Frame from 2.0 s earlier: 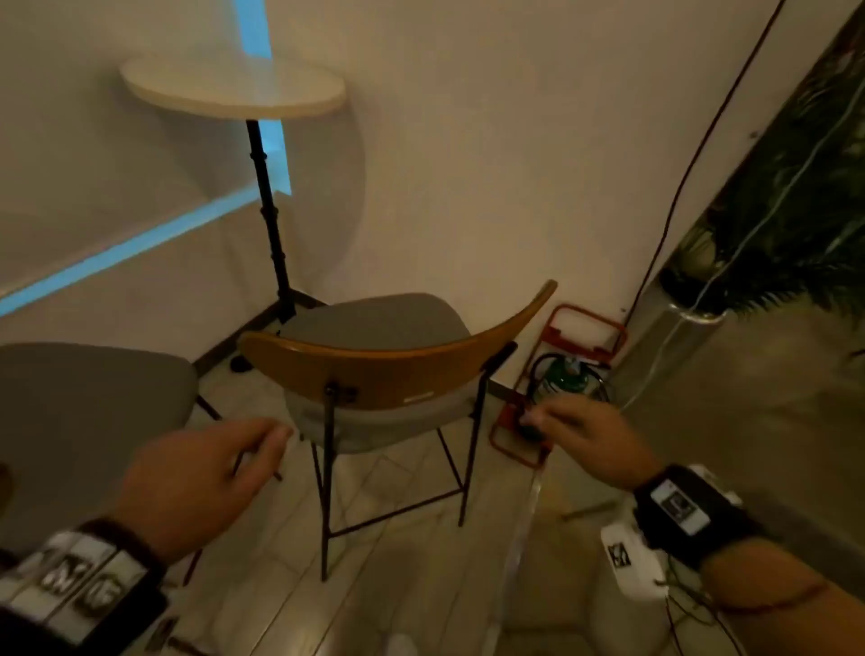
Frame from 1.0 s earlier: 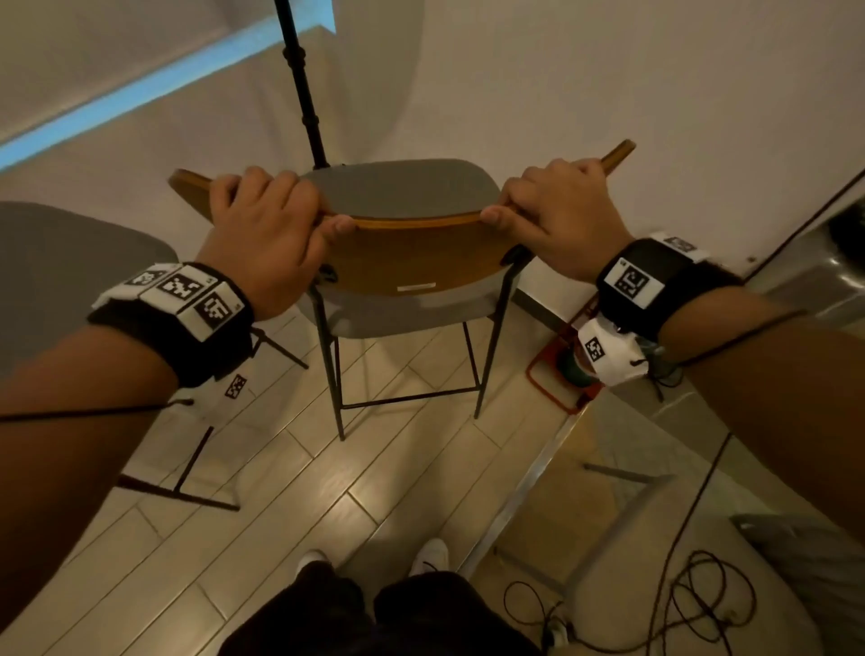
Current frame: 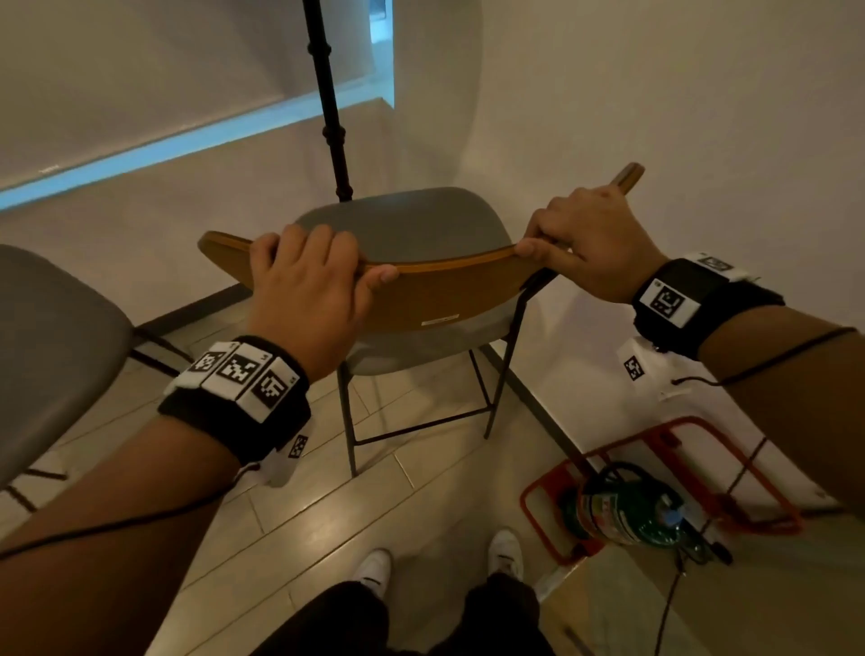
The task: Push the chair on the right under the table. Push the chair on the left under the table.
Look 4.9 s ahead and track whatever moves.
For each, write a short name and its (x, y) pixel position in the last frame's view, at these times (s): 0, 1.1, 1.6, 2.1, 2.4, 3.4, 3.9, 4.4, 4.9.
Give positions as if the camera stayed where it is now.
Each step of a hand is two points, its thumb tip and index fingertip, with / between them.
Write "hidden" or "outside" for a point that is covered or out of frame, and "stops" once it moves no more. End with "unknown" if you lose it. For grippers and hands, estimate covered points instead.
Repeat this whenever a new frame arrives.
gray bar chair with wooden backrest: (419, 304) (423, 246) (401, 240) stops
gray bar chair with wooden backrest: (47, 352) (47, 352) (47, 352) (47, 352) (47, 352) (47, 352) outside (38, 346) (112, 288)
left hand: (380, 260)/(344, 277) (443, 164)/(401, 183) (375, 276)/(349, 245) unknown
right hand: (519, 234)/(544, 244) (534, 134)/(537, 136) (555, 150)/(553, 141) unknown

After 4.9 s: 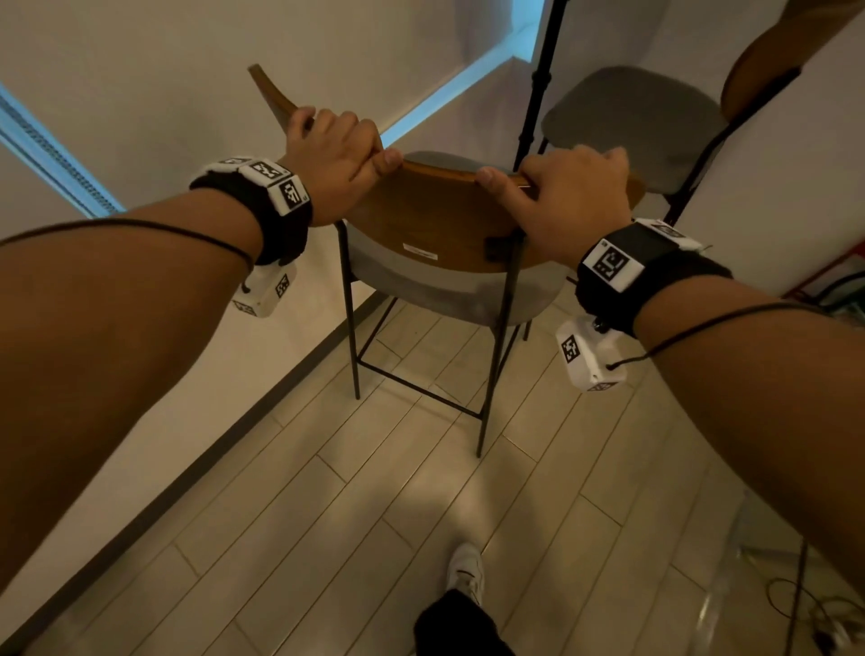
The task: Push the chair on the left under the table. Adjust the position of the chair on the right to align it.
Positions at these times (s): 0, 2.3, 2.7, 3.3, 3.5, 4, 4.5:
gray bar chair with wooden backrest: (443, 243) (456, 196) stops

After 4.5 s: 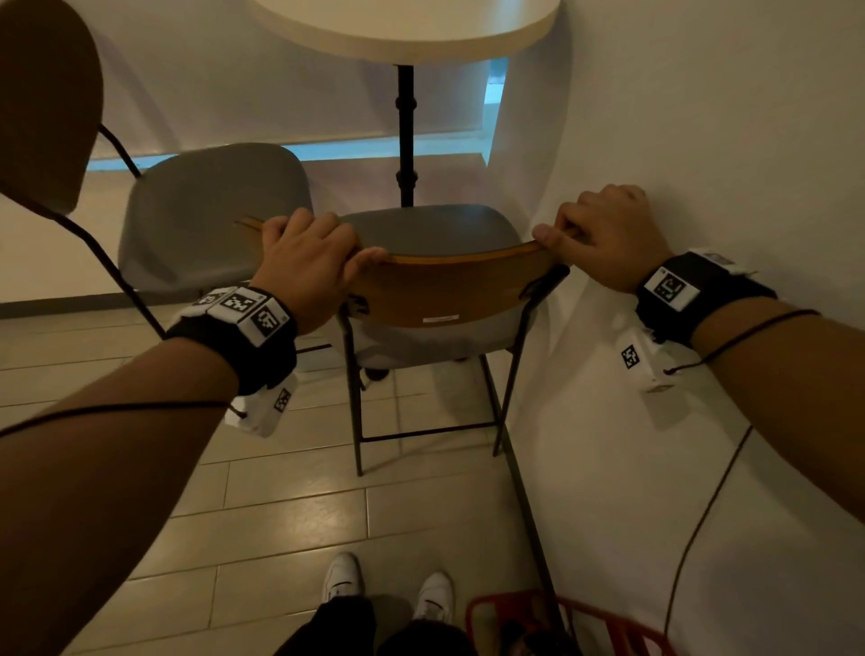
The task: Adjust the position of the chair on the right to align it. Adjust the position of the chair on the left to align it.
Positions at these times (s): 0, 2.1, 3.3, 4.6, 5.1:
gray bar chair with wooden backrest: (200, 223) (200, 223) (200, 223) (190, 214) (185, 208)

